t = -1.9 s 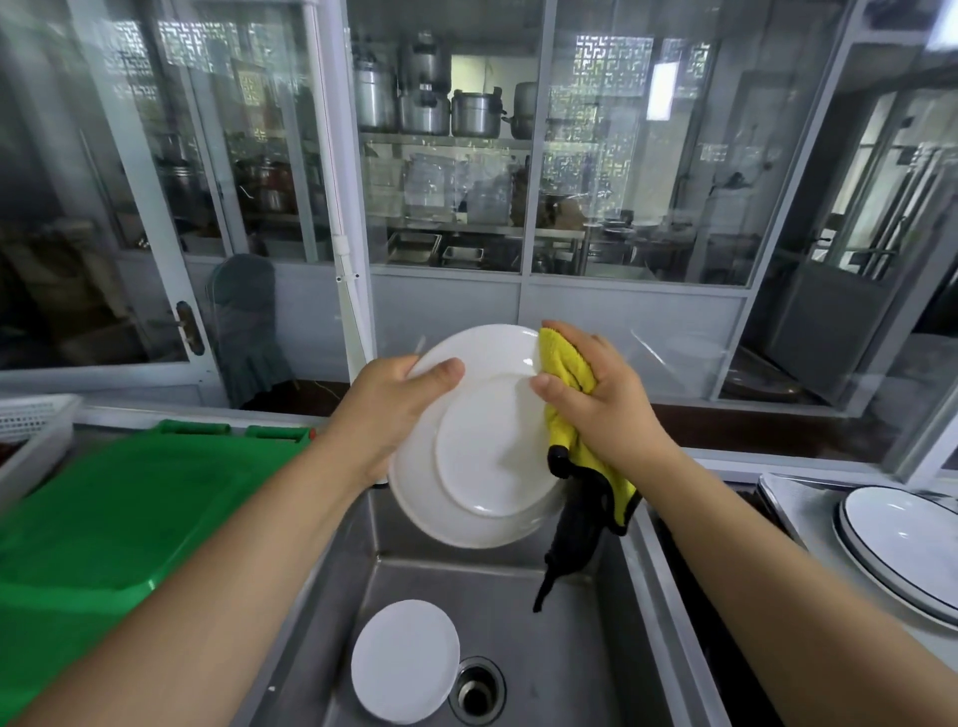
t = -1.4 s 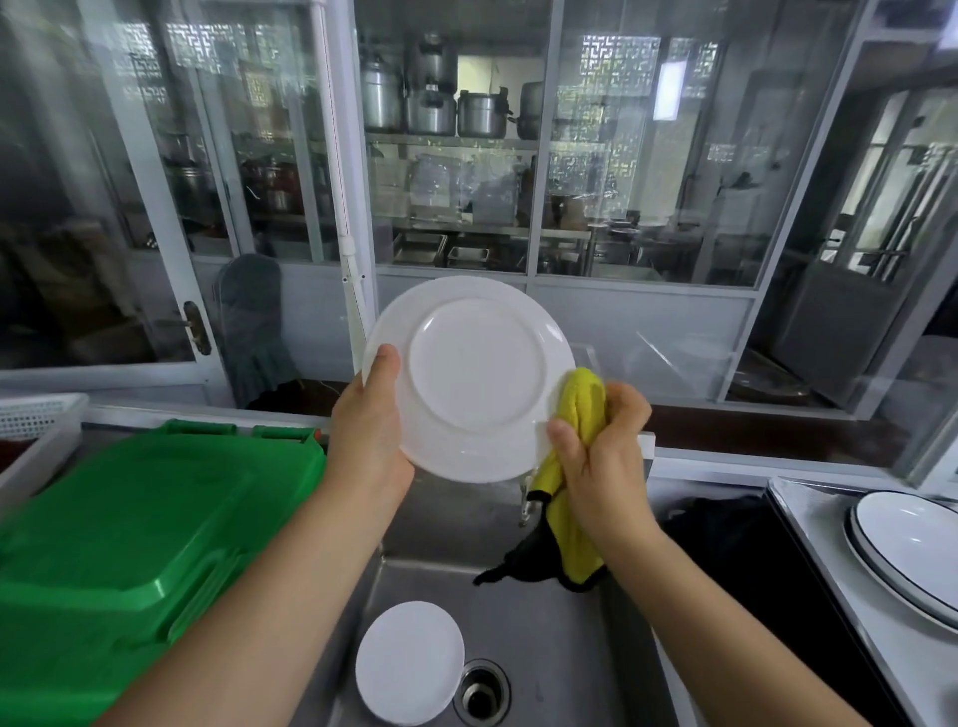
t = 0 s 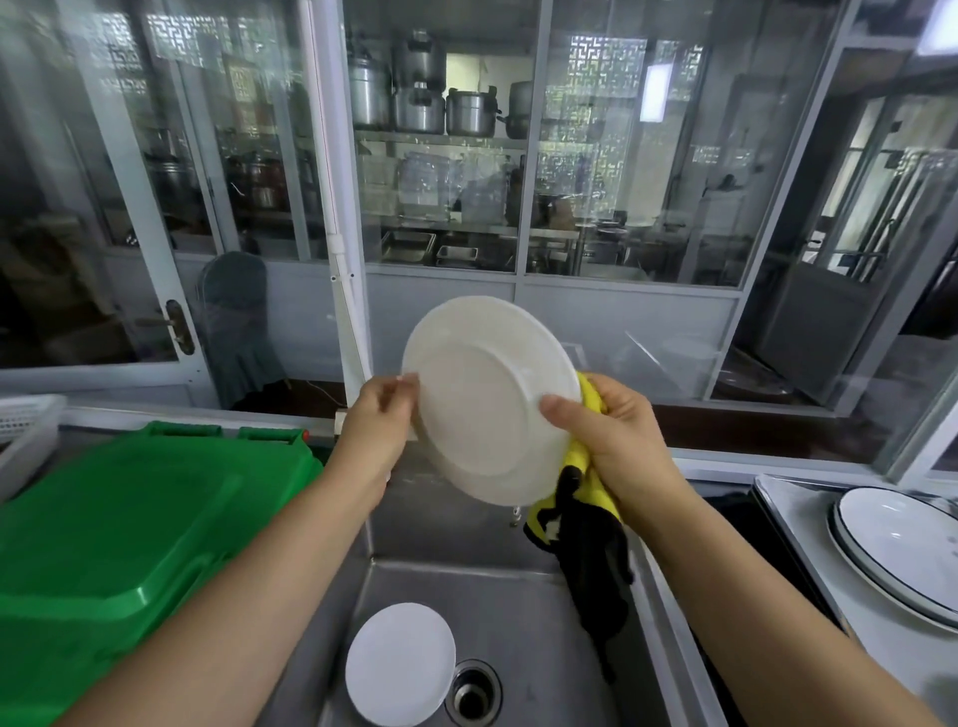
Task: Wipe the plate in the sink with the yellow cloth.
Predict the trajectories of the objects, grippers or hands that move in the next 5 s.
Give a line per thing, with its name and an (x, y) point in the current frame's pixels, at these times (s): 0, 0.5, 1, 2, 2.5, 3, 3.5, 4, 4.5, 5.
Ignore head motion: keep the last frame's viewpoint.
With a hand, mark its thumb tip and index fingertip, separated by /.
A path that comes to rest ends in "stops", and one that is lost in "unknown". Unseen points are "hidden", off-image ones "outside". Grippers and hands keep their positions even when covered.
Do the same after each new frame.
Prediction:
yellow cloth with black trim: (584, 510) (565, 479) (588, 412) (666, 566) outside outside outside outside outside (774, 617)
white plate: (491, 400) (477, 411) (471, 460) (559, 554) (903, 711) outside outside outside outside outside
left hand: (408, 368)/(413, 379) (397, 375)/(419, 387) (402, 394)/(429, 406) (502, 471)/(523, 494) (817, 599)/(836, 632) outside outside outside outside (582, 601)/(584, 617)
right hand: (534, 407)/(536, 386) (450, 507)/(461, 458) (492, 406)/(491, 358) (670, 595)/(655, 540) outside outside outside outside outside (756, 566)/(738, 535)

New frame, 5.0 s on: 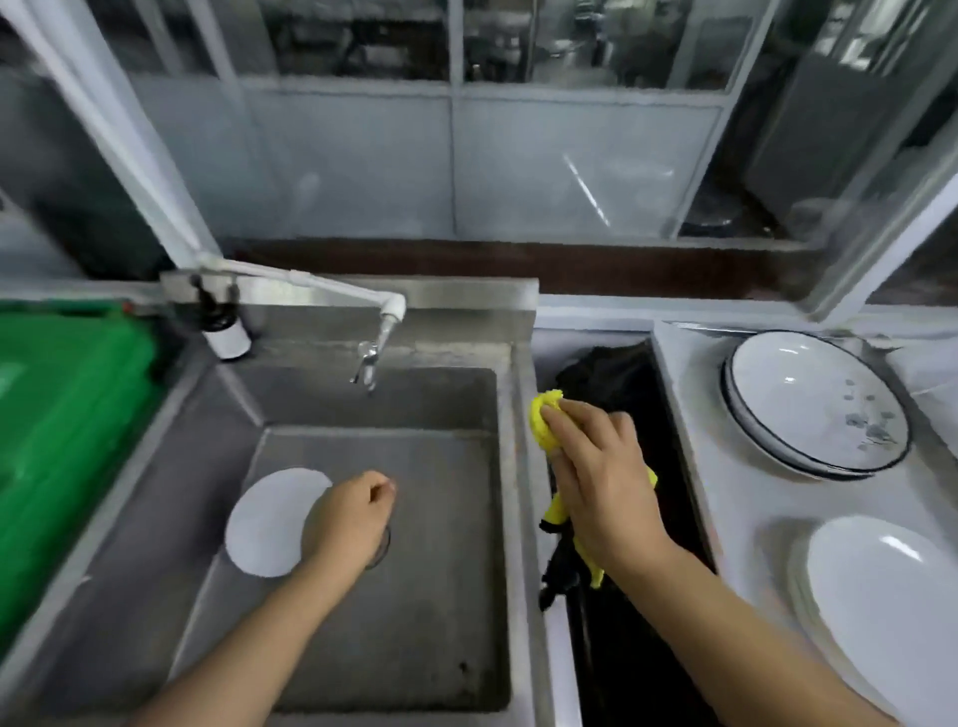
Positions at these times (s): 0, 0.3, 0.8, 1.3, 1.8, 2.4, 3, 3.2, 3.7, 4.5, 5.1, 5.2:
yellow cloth with black trim: (561, 502) (366, 507) (329, 524) (336, 519) (353, 509) (386, 459) (266, 331) (149, 261) (28, 152) (40, 158) (156, 297) (124, 311)
white plate: (278, 522) (278, 522) (278, 522) (273, 516) (288, 480) (226, 378) (118, 261) (53, 235) outside (20, 299) (95, 277) (92, 299)
left hand: (383, 482)/(388, 497) (221, 541)/(220, 557) (237, 557)/(235, 574) (234, 539)/(237, 545) (234, 492)/(240, 495) (142, 371)/(155, 386) outside outside outside outside outside outside
right hand: (555, 445)/(547, 409) (363, 468)/(353, 437) (335, 499)/(332, 473) (343, 497)/(340, 470) (361, 482)/(356, 455) (384, 416)/(372, 386) (264, 270)/(242, 213) (133, 182)/(108, 118) outside outside (98, 143)/(152, 83) (46, 145)/(73, 73)

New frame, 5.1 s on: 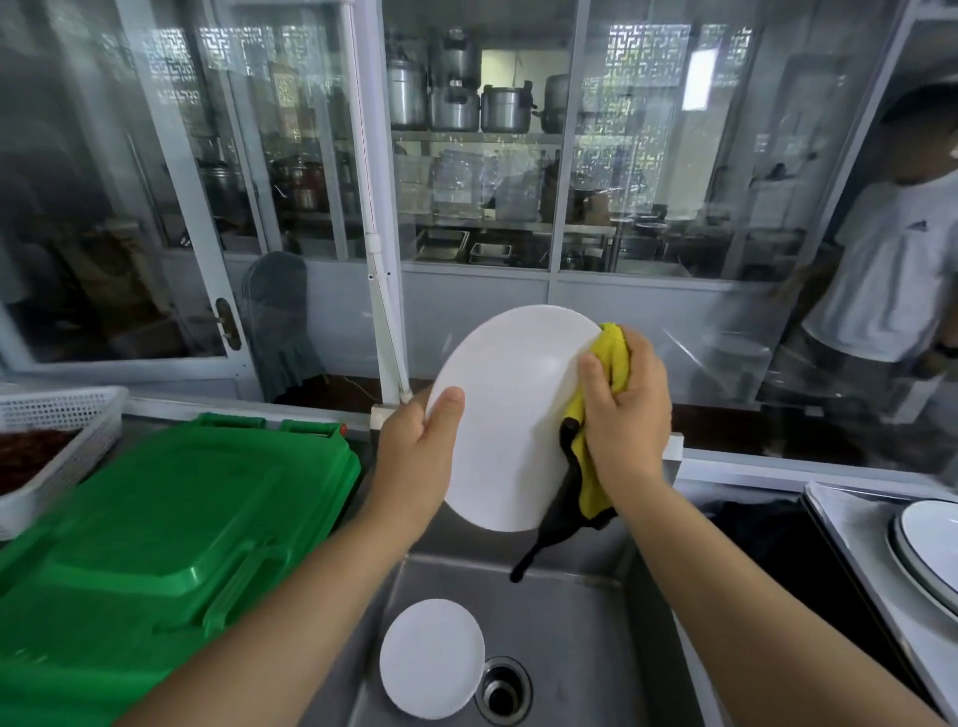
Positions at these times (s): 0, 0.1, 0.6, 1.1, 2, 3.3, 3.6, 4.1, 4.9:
yellow cloth with black trim: (588, 435) (597, 443) (596, 421) (604, 453) (601, 441) (579, 474) (638, 468) (608, 491) (546, 463)
white plate: (516, 418) (520, 432) (546, 443) (539, 451) (532, 432) (522, 381) (512, 401) (509, 402) (493, 388)
left hand: (457, 386)/(473, 407) (478, 393)/(480, 409) (521, 365)/(494, 417) (517, 380)/(498, 415) (492, 376)/(512, 389) (432, 343)/(475, 362) (420, 350)/(450, 369) (414, 354)/(438, 377) (433, 353)/(441, 359)
right hand: (592, 354)/(614, 326) (586, 357)/(604, 326) (570, 354)/(578, 310) (588, 374)/(609, 332) (591, 362)/(610, 320) (484, 481)/(458, 426) (567, 450)/(547, 410) (573, 389)/(567, 368) (533, 438)/(531, 406)

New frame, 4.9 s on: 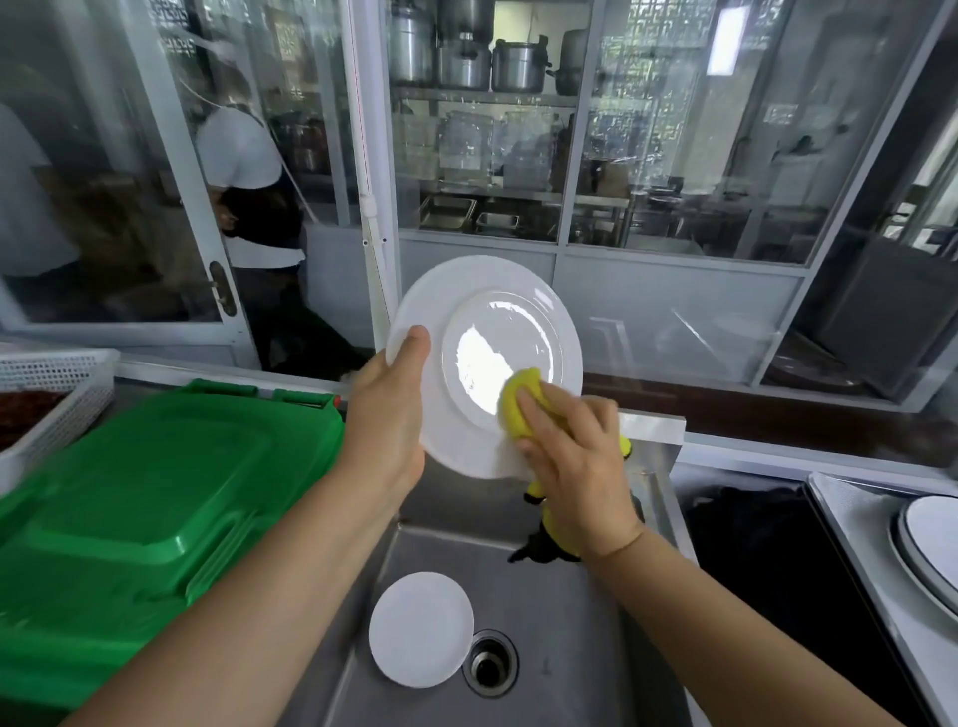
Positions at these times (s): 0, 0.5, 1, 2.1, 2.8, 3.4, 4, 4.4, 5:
yellow cloth with black trim: (539, 450) (586, 448) (611, 416) (595, 444) (586, 447) (583, 415) (552, 459) (597, 464) (597, 424)
white plate: (485, 367) (495, 386) (519, 413) (513, 423) (528, 377) (525, 431) (495, 356) (521, 363) (502, 400)
left hand: (421, 326)/(430, 333) (430, 326)/(445, 341) (465, 347)/(483, 362) (510, 379)/(504, 370) (499, 365)/(487, 355) (528, 369)/(525, 375) (421, 316)/(432, 308) (446, 347)/(460, 348) (433, 343)/(442, 341)
right hand: (526, 422)/(526, 388) (495, 439)/(470, 404) (506, 380)/(496, 341) (596, 339)/(578, 316) (628, 346)/(617, 329) (542, 328)/(531, 297) (553, 436)/(572, 382) (482, 456)/(450, 410) (558, 385)/(557, 338)

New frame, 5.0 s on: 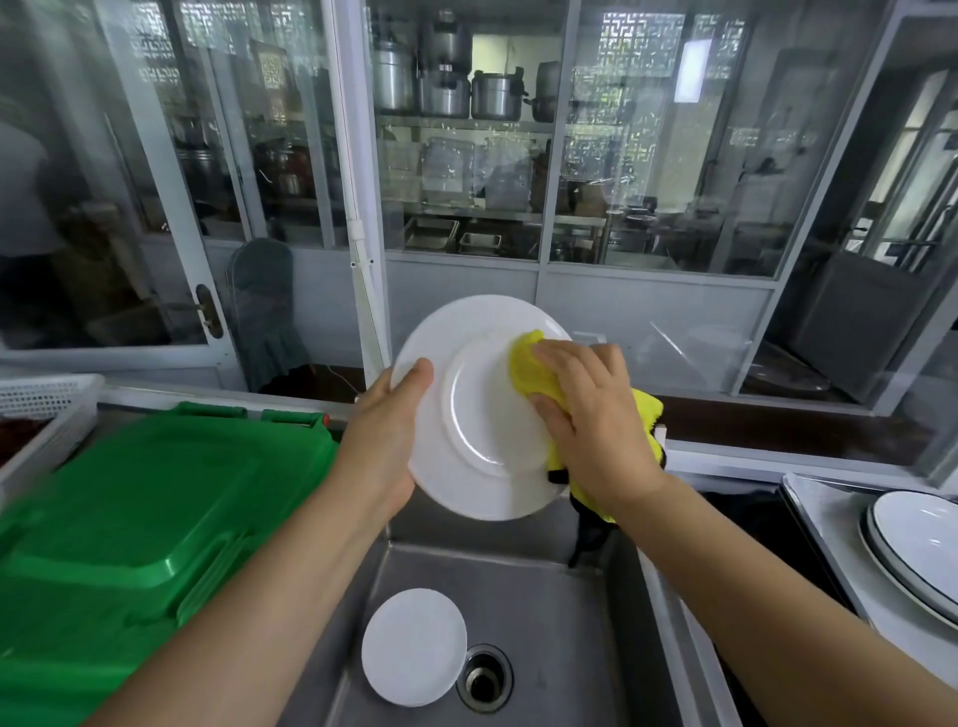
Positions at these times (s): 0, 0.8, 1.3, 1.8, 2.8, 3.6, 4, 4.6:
yellow cloth with black trim: (576, 427) (557, 461) (682, 546) outside outside outside outside outside
white plate: (488, 408) (469, 450) (588, 515) (955, 635) outside outside outside outside
left hand: (422, 356)/(430, 354) (425, 389)/(434, 380) (551, 444)/(563, 442) (934, 574)/(945, 569) outside outside outside outside
right hand: (539, 392)/(537, 348) (462, 438)/(454, 413) (670, 507)/(662, 472) outside outside outside outside outside

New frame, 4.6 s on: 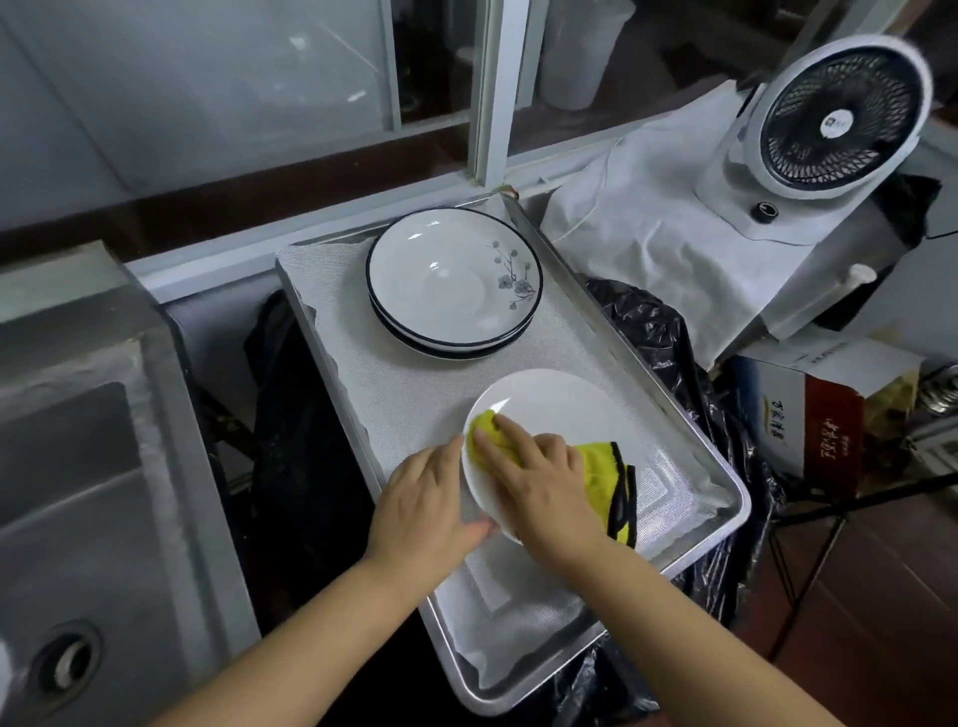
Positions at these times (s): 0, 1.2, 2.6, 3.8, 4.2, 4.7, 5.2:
yellow cloth with black trim: (590, 480) outside outside hidden hidden hidden hidden
left hand: (491, 559)/(451, 460) outside outside unknown
right hand: (493, 503)/(477, 429) outside outside unknown

